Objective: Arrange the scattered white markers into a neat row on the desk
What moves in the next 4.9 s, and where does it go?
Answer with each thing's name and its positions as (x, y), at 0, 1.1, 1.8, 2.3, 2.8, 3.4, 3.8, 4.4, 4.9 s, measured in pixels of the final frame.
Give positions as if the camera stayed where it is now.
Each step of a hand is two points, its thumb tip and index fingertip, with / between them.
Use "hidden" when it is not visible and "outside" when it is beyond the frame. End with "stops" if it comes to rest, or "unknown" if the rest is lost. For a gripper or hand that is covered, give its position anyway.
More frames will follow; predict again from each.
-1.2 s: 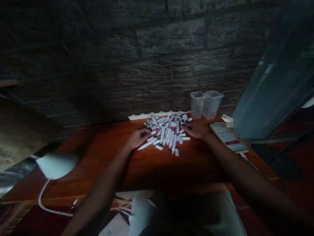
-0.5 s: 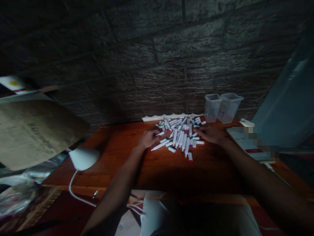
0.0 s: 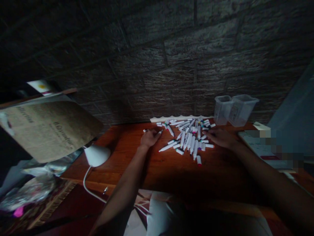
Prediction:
white marker: (158, 134) (161, 133) (157, 139) (157, 139) (157, 142) (157, 141) (147, 140) (132, 139) (134, 135)

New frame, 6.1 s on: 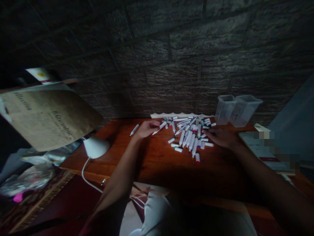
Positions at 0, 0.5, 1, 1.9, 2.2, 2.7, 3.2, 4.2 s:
white marker: (159, 128) hidden hidden (136, 131) stops
white marker: (174, 127) (174, 127) (174, 127) (174, 127) (172, 126) (168, 124) (167, 129) (156, 124)
left hand: (160, 130)/(161, 127) (144, 129)/(142, 128) (138, 130)/(137, 129) (162, 125)/(162, 121) (176, 130)/(177, 130) (169, 130)/(166, 130) (164, 135)/(165, 133) (154, 126)/(154, 127)

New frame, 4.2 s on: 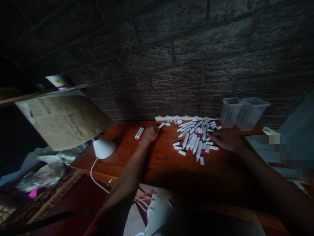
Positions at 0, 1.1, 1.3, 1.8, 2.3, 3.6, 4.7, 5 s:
white marker: (160, 127) (153, 129) (151, 131) (154, 130) (148, 130) hidden hidden hidden
left hand: (159, 129)/(158, 130) (154, 129)/(148, 131) (151, 129)/(147, 130) (152, 129)/(151, 129) (148, 133)/(148, 130) (143, 132)/(142, 131) stops

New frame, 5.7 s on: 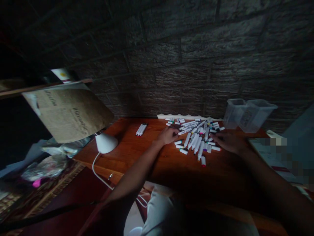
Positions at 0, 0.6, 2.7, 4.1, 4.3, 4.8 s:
white marker: (184, 132) (165, 131) hidden hidden hidden hidden
white marker: (187, 140) (187, 140) (187, 140) (156, 128) (153, 128) hidden
white marker cap with green end: (184, 151) (184, 151) (184, 151) (184, 151) (168, 173) hidden
left hand: (177, 136)/(179, 135) (163, 134)/(163, 134) unknown

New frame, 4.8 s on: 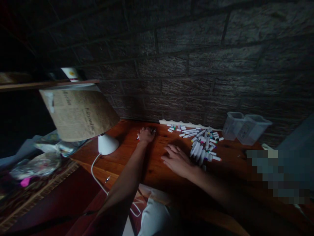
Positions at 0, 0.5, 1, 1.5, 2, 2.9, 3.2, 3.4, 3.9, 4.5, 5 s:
white marker: hidden hidden hidden hidden hidden (166, 156) (163, 144) (162, 142) (158, 139) (156, 132) hidden
left hand: (155, 131)/(151, 131) (154, 131)/(150, 128) (154, 133)/(148, 129) (153, 133)/(147, 129) (176, 137)/(177, 135) (174, 151)/(166, 148) (168, 140)/(163, 141) (166, 137)/(161, 139) (161, 135)/(156, 139) (158, 131)/(152, 133) (156, 133)/(151, 133)
right hand: (165, 162)/(163, 160) (188, 133)/(186, 131) (219, 136)/(218, 139) (216, 139)/(214, 143) (194, 150)/(192, 148) (204, 143)/(201, 143) stops

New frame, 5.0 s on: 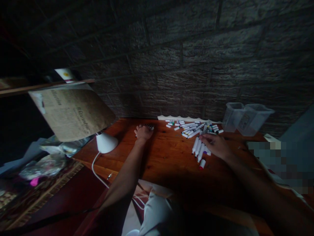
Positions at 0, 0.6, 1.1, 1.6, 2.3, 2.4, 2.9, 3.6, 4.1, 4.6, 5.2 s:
white marker: (195, 145) (195, 145) (195, 145) (190, 143) (189, 141) (187, 141) (177, 142) (161, 133) (155, 129) (154, 130) (152, 133)
white marker: (198, 148) (198, 148) (198, 148) (187, 157) (179, 157) (178, 158) (176, 158) (184, 149) (184, 148) (183, 150) (181, 146)
white marker: (201, 153) (201, 153) (201, 153) (199, 166) (197, 168) (197, 168) (201, 172) (198, 166) stops
left hand: (154, 130)/(150, 130) (153, 128)/(147, 129) (154, 129)/(150, 130) (154, 129)/(151, 129) (182, 142)/(182, 142) (181, 144)/(182, 143) (173, 144)/(172, 142) (161, 135)/(160, 134) (156, 131)/(152, 129) (155, 128)/(152, 127) (179, 147)/(179, 146)
right hand: (201, 138)/(198, 139) (199, 141)/(197, 142) (196, 145)/(194, 146) (191, 152)/(187, 152) (188, 156)/(185, 155) (189, 155)/(186, 155) (186, 160)/(184, 158) (192, 151)/(191, 151) (192, 151)/(191, 151) (193, 149)/(190, 148) (195, 144)/(192, 142)

